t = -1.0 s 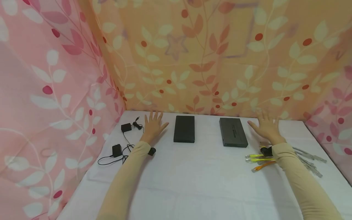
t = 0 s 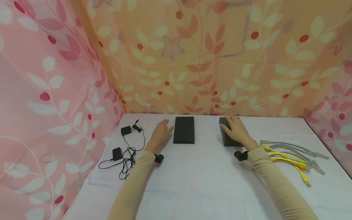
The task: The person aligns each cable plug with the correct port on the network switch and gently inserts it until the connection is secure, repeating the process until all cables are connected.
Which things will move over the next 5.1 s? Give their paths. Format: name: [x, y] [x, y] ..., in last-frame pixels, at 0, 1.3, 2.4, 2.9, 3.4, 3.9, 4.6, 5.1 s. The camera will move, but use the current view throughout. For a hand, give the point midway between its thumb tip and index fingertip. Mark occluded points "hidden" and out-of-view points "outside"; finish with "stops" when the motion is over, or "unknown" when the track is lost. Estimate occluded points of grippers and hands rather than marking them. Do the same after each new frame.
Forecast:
black network switch: [184, 130] [185, 130] [187, 132] [188, 133] [190, 134] stops
left hand: [170, 124] [180, 133] [183, 137] [186, 141] unknown
right hand: [224, 120] [192, 139] [195, 141] [199, 142] [202, 141] [205, 139] [206, 136] [204, 143]

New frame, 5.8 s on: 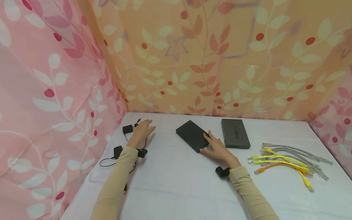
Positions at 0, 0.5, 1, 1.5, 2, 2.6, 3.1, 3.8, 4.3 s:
left hand: [152, 124] [142, 121] [140, 125] [141, 125] [143, 123] [149, 120] [155, 123] [164, 130] [173, 137]

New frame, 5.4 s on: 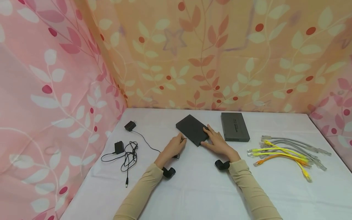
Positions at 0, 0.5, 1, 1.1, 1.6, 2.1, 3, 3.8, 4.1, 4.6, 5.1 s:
left hand: [185, 141] [188, 144] [190, 146] [191, 146] [192, 145] [192, 144] [185, 135] [185, 134] [184, 133] [184, 133] [183, 130]

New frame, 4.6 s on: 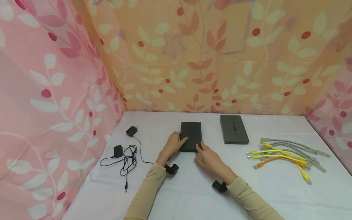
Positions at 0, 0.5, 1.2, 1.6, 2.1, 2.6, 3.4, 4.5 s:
left hand: [183, 135] [183, 133] [183, 131] [186, 139] [186, 144] unknown
right hand: [195, 153] [190, 155] [185, 158] [189, 158] [196, 158] [216, 151] [243, 154] [258, 167]

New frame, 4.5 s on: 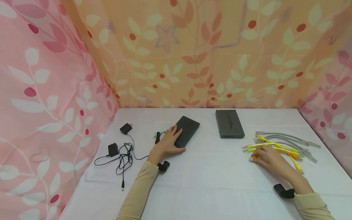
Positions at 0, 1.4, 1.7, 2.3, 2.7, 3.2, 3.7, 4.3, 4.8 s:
orange ethernet cable: [278, 149] [233, 154] [222, 152] [205, 150] [206, 151] [206, 150] [213, 149] [217, 142] [217, 139]
right hand: [254, 161] [214, 140] [205, 138] [191, 137] [191, 137] [191, 135] [199, 132] [200, 127] [199, 125]

